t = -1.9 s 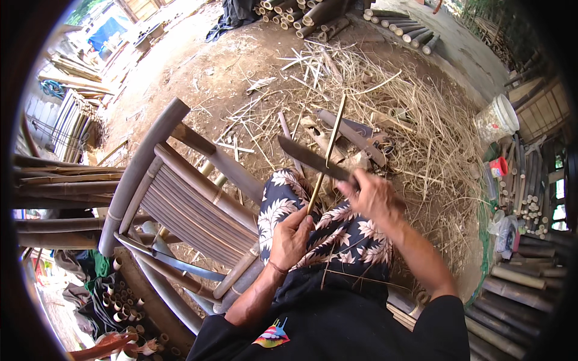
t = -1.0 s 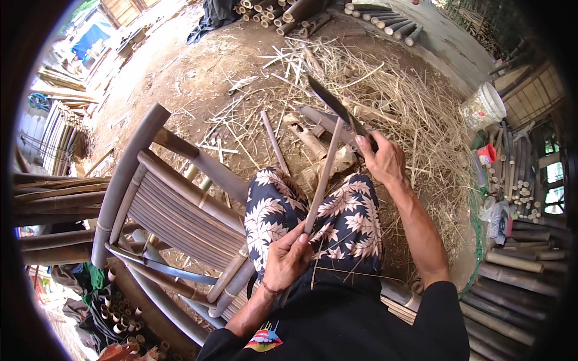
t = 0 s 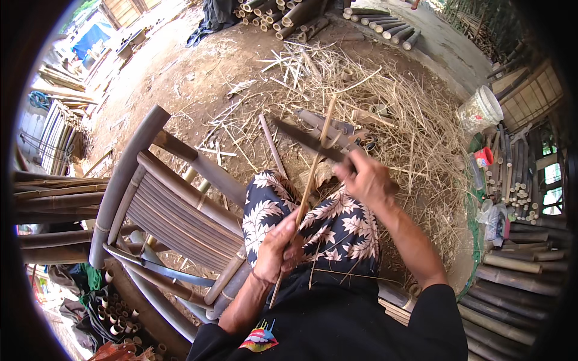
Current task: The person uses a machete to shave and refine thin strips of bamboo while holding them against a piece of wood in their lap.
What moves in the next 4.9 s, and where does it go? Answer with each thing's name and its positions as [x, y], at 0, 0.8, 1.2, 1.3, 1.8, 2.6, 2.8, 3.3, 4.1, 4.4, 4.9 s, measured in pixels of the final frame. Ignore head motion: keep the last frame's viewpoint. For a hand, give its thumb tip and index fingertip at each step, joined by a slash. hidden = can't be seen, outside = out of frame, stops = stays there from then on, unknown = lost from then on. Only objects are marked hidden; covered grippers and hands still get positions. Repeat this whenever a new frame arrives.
machete with dark blade and wooden handle: [323, 150] [303, 187] [342, 124] [395, 110] [361, 160] [364, 164] [355, 164] [369, 163] [361, 172] [367, 172] [362, 176]
thin bamboo strip: [305, 197] [305, 181] [309, 218] [312, 224] [67, 261] [150, 259] [162, 251] [166, 264] [172, 249] stops
long knife with shiny metal handle: [157, 268] [157, 268] [157, 268] [157, 268] [157, 268] [157, 268] [157, 268] [157, 268] [157, 268] [157, 267] [125, 277]
left hand: [291, 225]/[305, 210] [293, 206]/[306, 199] [298, 241]/[309, 232] [287, 259]/[295, 244] [94, 257]/[107, 250] [144, 256]/[160, 261] [156, 248]/[166, 253] [140, 252]/[120, 247] [129, 220]/[134, 233] [122, 240]/[117, 256] [88, 248]/[86, 253]
right hand: [338, 167]/[353, 165] [322, 200]/[338, 192] [358, 144]/[367, 156] [391, 122]/[391, 141] [369, 167]/[367, 186] [366, 165]/[368, 182] [361, 165]/[364, 183] [372, 163]/[371, 181] [366, 175]/[366, 192] [372, 178]/[370, 196] [369, 180]/[368, 198]

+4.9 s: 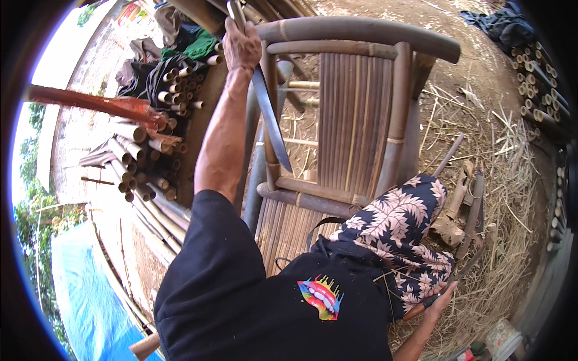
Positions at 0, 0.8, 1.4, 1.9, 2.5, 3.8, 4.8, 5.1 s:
machete with dark blade and wooden handle: [459, 273] [461, 274] [470, 290] [427, 315] [422, 309] [497, 252] [484, 245] [485, 241]
long knife with shiny metal handle: [262, 90] [266, 234] [267, 232] hidden hidden hidden hidden hidden
brown bamboo slat: [449, 155] [449, 155] [449, 155] [449, 155] [456, 167] [490, 248] [506, 236] [505, 240]
left hand: [252, 26]/[241, 26] [279, 223]/[271, 212] [317, 167]/[315, 160] [456, 159]/[452, 157] [453, 179]/[450, 173] [484, 250]/[493, 247] [513, 243]/[508, 233] [508, 248]/[508, 244]
right hand: [458, 282]/[441, 286] [462, 281]/[445, 285] [466, 293]/[456, 290] [418, 319]/[418, 317] [412, 311]/[409, 312] [484, 271]/[485, 267] [478, 252]/[473, 253] [479, 248]/[475, 253]

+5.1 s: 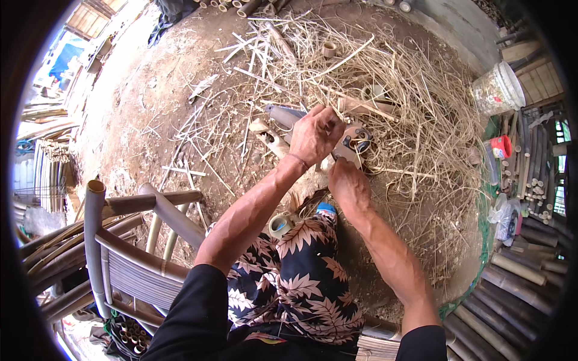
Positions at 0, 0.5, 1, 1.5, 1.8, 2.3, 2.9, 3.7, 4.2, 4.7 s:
machete with dark blade and wooden handle: [330, 152] [326, 169] [332, 203] [331, 180] [319, 173] [319, 172] [331, 176] [313, 204] [257, 273] [326, 181]
brown bamboo slat: [323, 135] [320, 133] [265, 118] [307, 141] [308, 141] [312, 139] [296, 150] [219, 262] [252, 254] [262, 302]
left hand: [342, 125]/[335, 125] [335, 119]/[329, 122] [188, 103]/[212, 91] [277, 147]/[290, 152] [287, 146]/[287, 163] [299, 147]/[300, 159] [281, 155]/[286, 153] [217, 268]/[233, 261] [255, 297]/[263, 290] [248, 339]/[253, 330]
right hand: [334, 166]/[340, 172] [333, 181]/[336, 189] [338, 217]/[338, 223] [337, 194]/[339, 200] [330, 188]/[332, 191] [330, 190]/[332, 193] [337, 188]/[340, 190] [337, 235]/[355, 216] [277, 300]/[303, 279] [354, 214]/[372, 213]

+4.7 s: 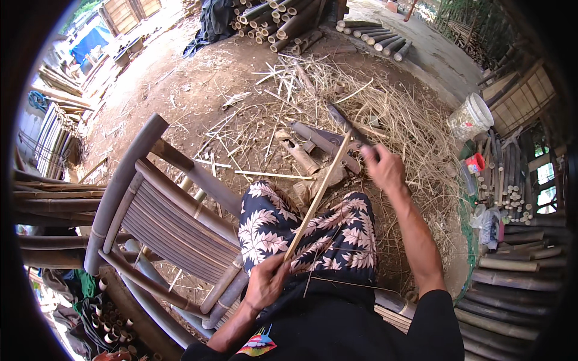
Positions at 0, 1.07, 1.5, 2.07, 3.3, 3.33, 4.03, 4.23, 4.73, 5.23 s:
machete with dark blade and wooden handle: [354, 133] [378, 119] [306, 185] [324, 170] [328, 183] [337, 171] [364, 131] [330, 141] [325, 161] [383, 125]
brown bamboo slat: [314, 206] [299, 188] [310, 156] [319, 194] [319, 201] [318, 201] [301, 231] [301, 191] [307, 191] [293, 236]
left hand: [287, 264]/[291, 259] [281, 258]/[290, 254] [300, 201]/[310, 196] [291, 265]/[300, 256] [288, 265]/[291, 251] [287, 265]/[290, 250] [293, 236]/[313, 236] [289, 230]/[296, 224] [291, 245]/[292, 235] [271, 289]/[272, 278]
right hand: [372, 146]/[379, 158] [389, 146]/[389, 160] [323, 207]/[339, 200] [356, 169]/[357, 167] [360, 174]/[367, 178] [361, 173]/[369, 177] [349, 149]/[348, 155] [345, 163]/[352, 172] [340, 177]/[355, 175] [394, 145]/[393, 161]

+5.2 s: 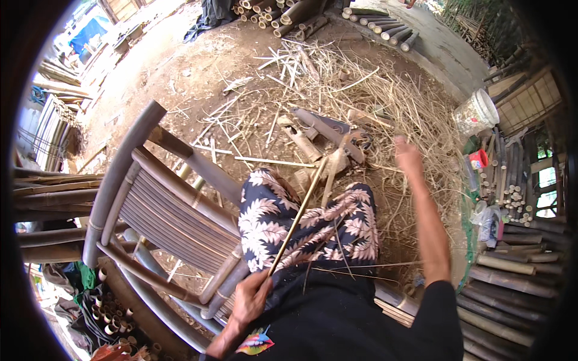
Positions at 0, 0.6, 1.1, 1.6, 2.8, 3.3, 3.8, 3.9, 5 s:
machete with dark blade and wooden handle: [388, 116] [334, 137] [294, 195] [339, 126] [379, 116] [370, 132] [364, 130] [362, 125] [380, 146]
brown bamboo slat: [294, 227] [316, 190] [307, 175] [302, 223] [118, 223] [153, 255] [151, 251] [155, 248] [163, 249]
left hand: [271, 281]/[272, 270] [309, 221]/[312, 206] [291, 199]/[303, 186] [287, 247]/[298, 233] [149, 255]/[152, 250] [167, 269]/[185, 270] [145, 247]/[124, 255] [132, 233]/[112, 233] [130, 223]/[124, 231]
right hand: [398, 137]/[397, 153] [349, 163]/[358, 171] [318, 210]/[334, 199] [358, 151]/[367, 156] [386, 129]/[383, 145] [376, 132]/[377, 149] [372, 133]/[373, 151] [369, 131]/[370, 149] [387, 153]/[386, 171]

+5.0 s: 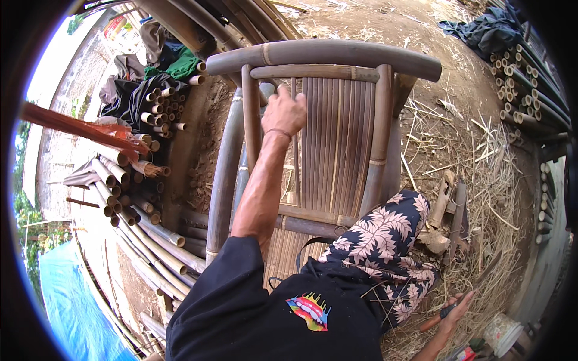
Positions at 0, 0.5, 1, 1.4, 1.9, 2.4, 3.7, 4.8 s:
machete with dark blade and wooden handle: [476, 283] [475, 291] [457, 313] [414, 310] [435, 265] [436, 243] [437, 246] [485, 243]
thin pale split bamboo strip: [408, 173] [408, 173] [408, 173] [408, 173] [432, 191] [439, 221] [437, 227] [473, 243]
left hand: [302, 95]/[281, 89] [261, 157]/[271, 166] [391, 184]/[391, 180] [416, 188]/[407, 192] [435, 201]/[436, 195] [445, 232]/[449, 230] [446, 237]/[449, 233] [430, 261]/[435, 256]
right hand: [473, 293]/[458, 297] [477, 297]/[462, 299] [451, 309]/[446, 310] [410, 316]/[404, 318] [427, 274]/[432, 272] [432, 250]/[432, 252] [431, 256]/[431, 256] [476, 262]/[469, 272]

